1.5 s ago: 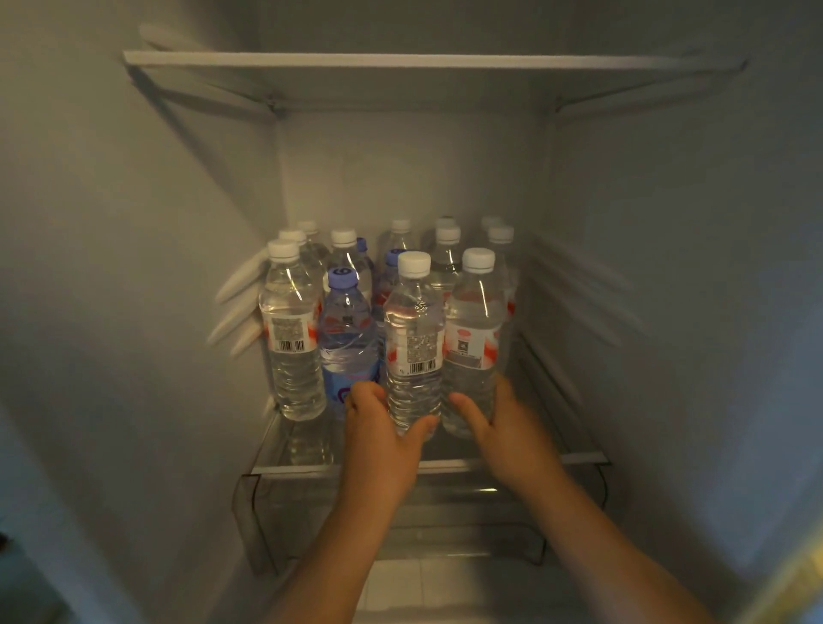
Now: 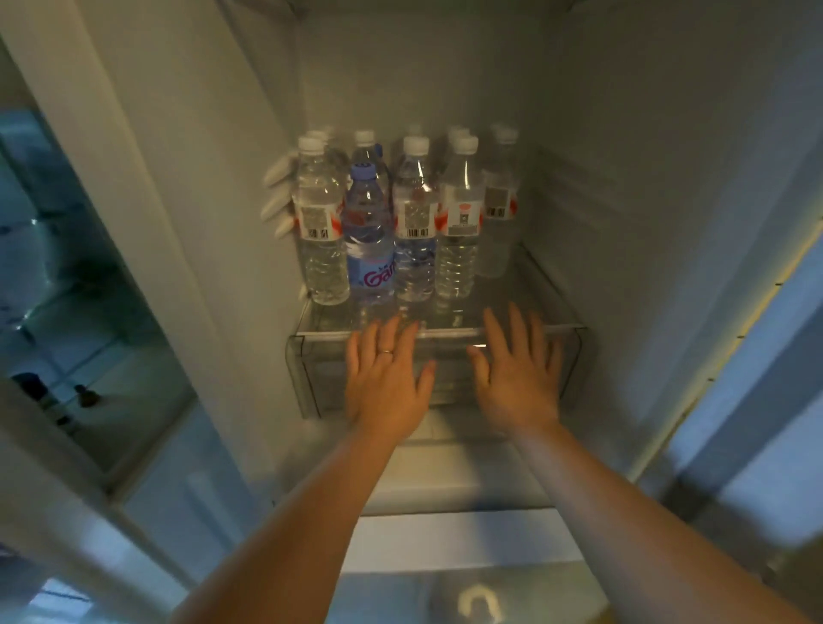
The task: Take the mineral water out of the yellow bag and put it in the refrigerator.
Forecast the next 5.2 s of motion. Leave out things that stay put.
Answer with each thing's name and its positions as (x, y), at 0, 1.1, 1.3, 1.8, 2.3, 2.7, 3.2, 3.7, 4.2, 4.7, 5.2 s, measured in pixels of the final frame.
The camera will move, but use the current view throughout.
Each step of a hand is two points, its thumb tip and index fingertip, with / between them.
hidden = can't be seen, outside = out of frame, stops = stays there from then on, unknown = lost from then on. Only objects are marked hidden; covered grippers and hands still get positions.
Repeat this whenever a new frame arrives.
left hand: (427, 363)/(411, 327) outside outside unknown
right hand: (474, 351)/(489, 317) outside outside unknown

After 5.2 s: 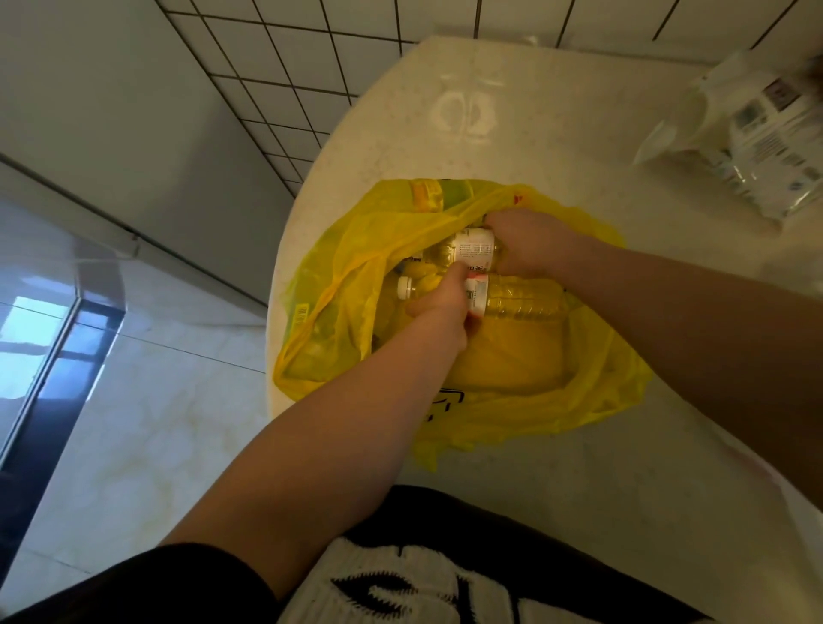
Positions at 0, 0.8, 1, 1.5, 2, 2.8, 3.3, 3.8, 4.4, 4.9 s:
clear water bottle with red and white label: (484, 296) (440, 344) (399, 382) (254, 620) outside outside outside outside outside outside
water bottle with white label and black characters: (486, 248) (553, 236) (580, 278) (451, 514) outside outside outside outside outside outside
left hand: (473, 262)/(452, 288) (474, 349)/(418, 300) (426, 377)/(362, 319) (241, 529)/(246, 514) outside outside outside outside outside outside
right hand: (489, 273)/(488, 236) (513, 295)/(538, 216) (518, 337)/(558, 258) (458, 521)/(440, 451) outside outside outside outside outside outside

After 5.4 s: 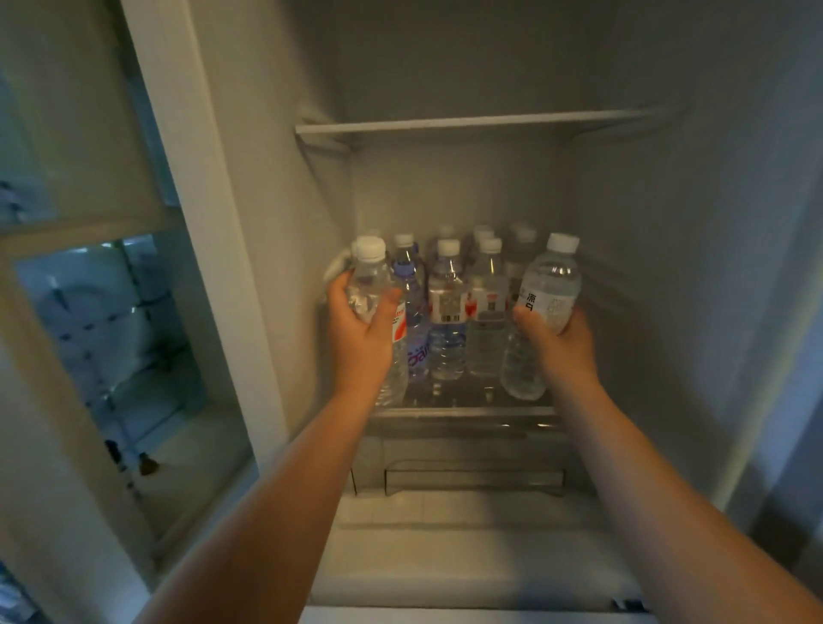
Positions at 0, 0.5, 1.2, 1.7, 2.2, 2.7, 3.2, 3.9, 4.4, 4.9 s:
clear water bottle with red and white label: (377, 322) (365, 326) (359, 327) (355, 330) (357, 329) (357, 329) (357, 329) hidden hidden hidden
water bottle with white label and black characters: (541, 316) (536, 331) (536, 317) (525, 311) (525, 311) (525, 311) (525, 311) hidden hidden hidden
left hand: (397, 285)/(358, 269) (387, 344)/(340, 306) (385, 403)/(361, 364) (372, 403)/(370, 398) (404, 455)/(379, 408) outside/(393, 558) outside unknown
right hand: (516, 309)/(530, 299) (512, 343)/(535, 318) (519, 362)/(529, 337) (521, 362)/(525, 355) (513, 399)/(540, 361) (488, 560)/(498, 501) outside unknown

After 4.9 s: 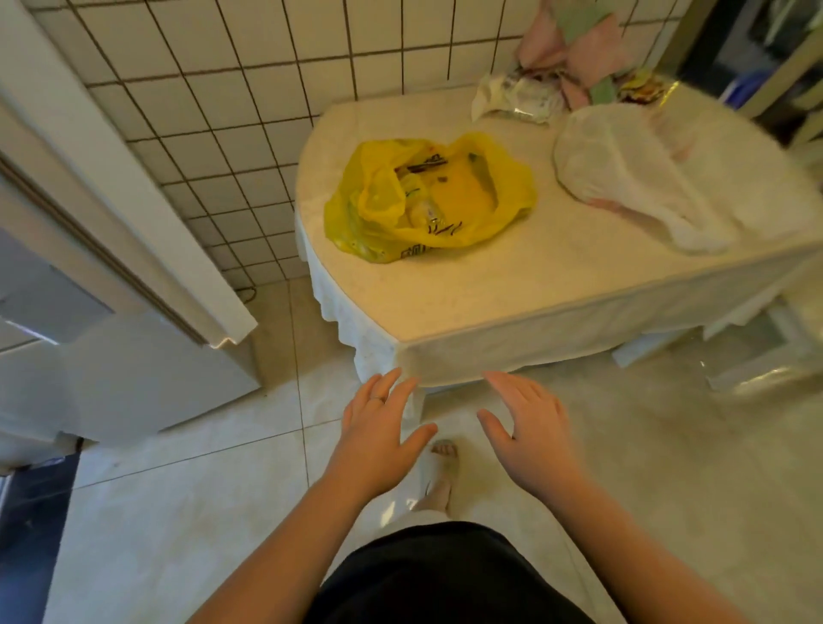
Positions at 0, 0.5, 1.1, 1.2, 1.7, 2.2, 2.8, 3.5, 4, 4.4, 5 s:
purple-capped Ganten water bottle: hidden hidden hidden hidden (373, 181) (412, 191) (445, 198) (439, 211) (446, 199) (462, 176) (544, 258)
purple-capped Ganten water bottle: hidden hidden hidden hidden hidden (379, 215) (379, 215) (383, 226) (393, 221) (415, 209) (481, 295)
yellow plastic bag: (428, 197) (428, 197) (427, 180) (425, 180) (423, 184) (426, 195) (425, 207) stops
left hand: (433, 420)/(415, 371) (434, 234)/(413, 216) (397, 199)/(372, 182) (381, 197)/(364, 188) (341, 213)/(341, 216) (356, 237)/(344, 228) (365, 225)/(357, 234) (404, 243)/(366, 241) (405, 212)/(404, 230) (424, 210)/(433, 231) (520, 319)/(481, 302)
right hand: (482, 411)/(484, 375) (482, 232)/(478, 212) (402, 166)/(388, 142) (391, 174)/(373, 150) (379, 184)/(374, 170) (388, 210)/(387, 198) (439, 215)/(436, 195) (427, 227)/(449, 203) (432, 192)/(432, 204) (453, 164)/(458, 193) (551, 265)/(523, 271)

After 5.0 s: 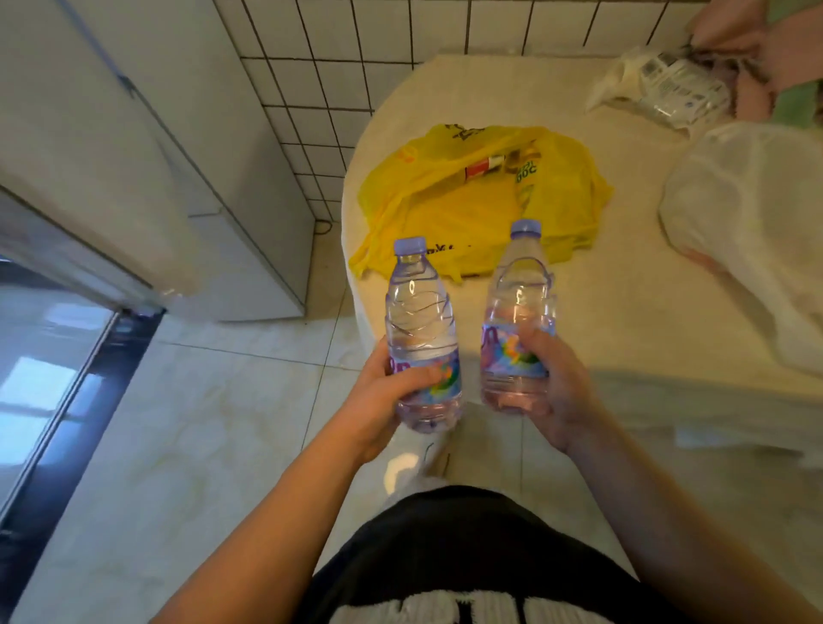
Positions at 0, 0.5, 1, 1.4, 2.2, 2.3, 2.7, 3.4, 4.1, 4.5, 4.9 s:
purple-capped Ganten water bottle: (519, 319) (317, 464) outside outside outside outside outside outside outside outside outside
purple-capped Ganten water bottle: (422, 336) (210, 505) outside outside outside outside outside outside outside outside outside
left hand: (449, 381)/(432, 340) (234, 553)/(237, 483) outside outside outside outside outside outside outside outside outside
right hand: (516, 333)/(495, 323) (305, 485)/(316, 453) outside outside outside outside outside outside outside outside outside

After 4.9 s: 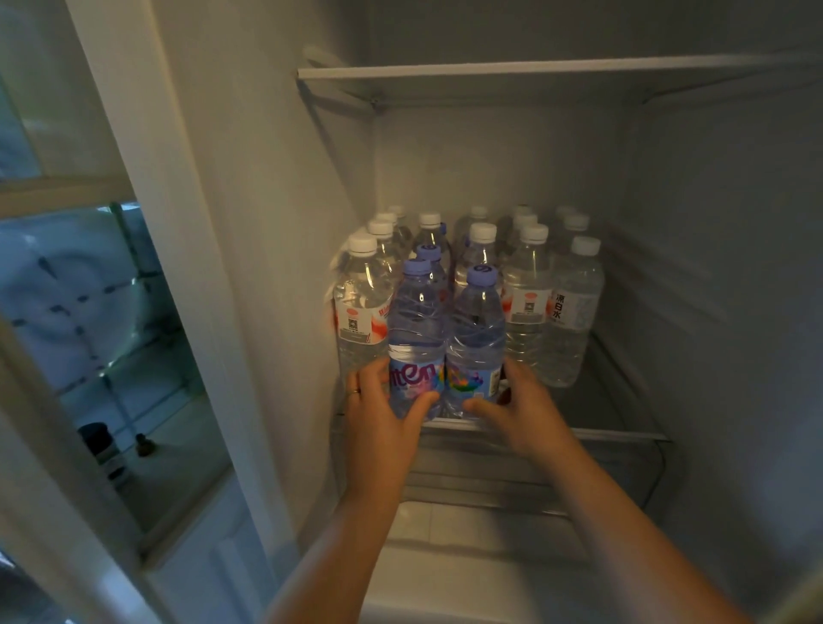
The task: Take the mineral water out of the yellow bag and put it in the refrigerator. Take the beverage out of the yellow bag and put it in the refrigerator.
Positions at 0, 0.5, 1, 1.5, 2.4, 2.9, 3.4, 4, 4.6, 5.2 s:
left hand: (434, 394)/(394, 361) (419, 431)/(401, 403) outside/(383, 534) outside unknown
right hand: (464, 404)/(474, 360) (467, 422)/(491, 381) (439, 589)/(469, 516) outside unknown

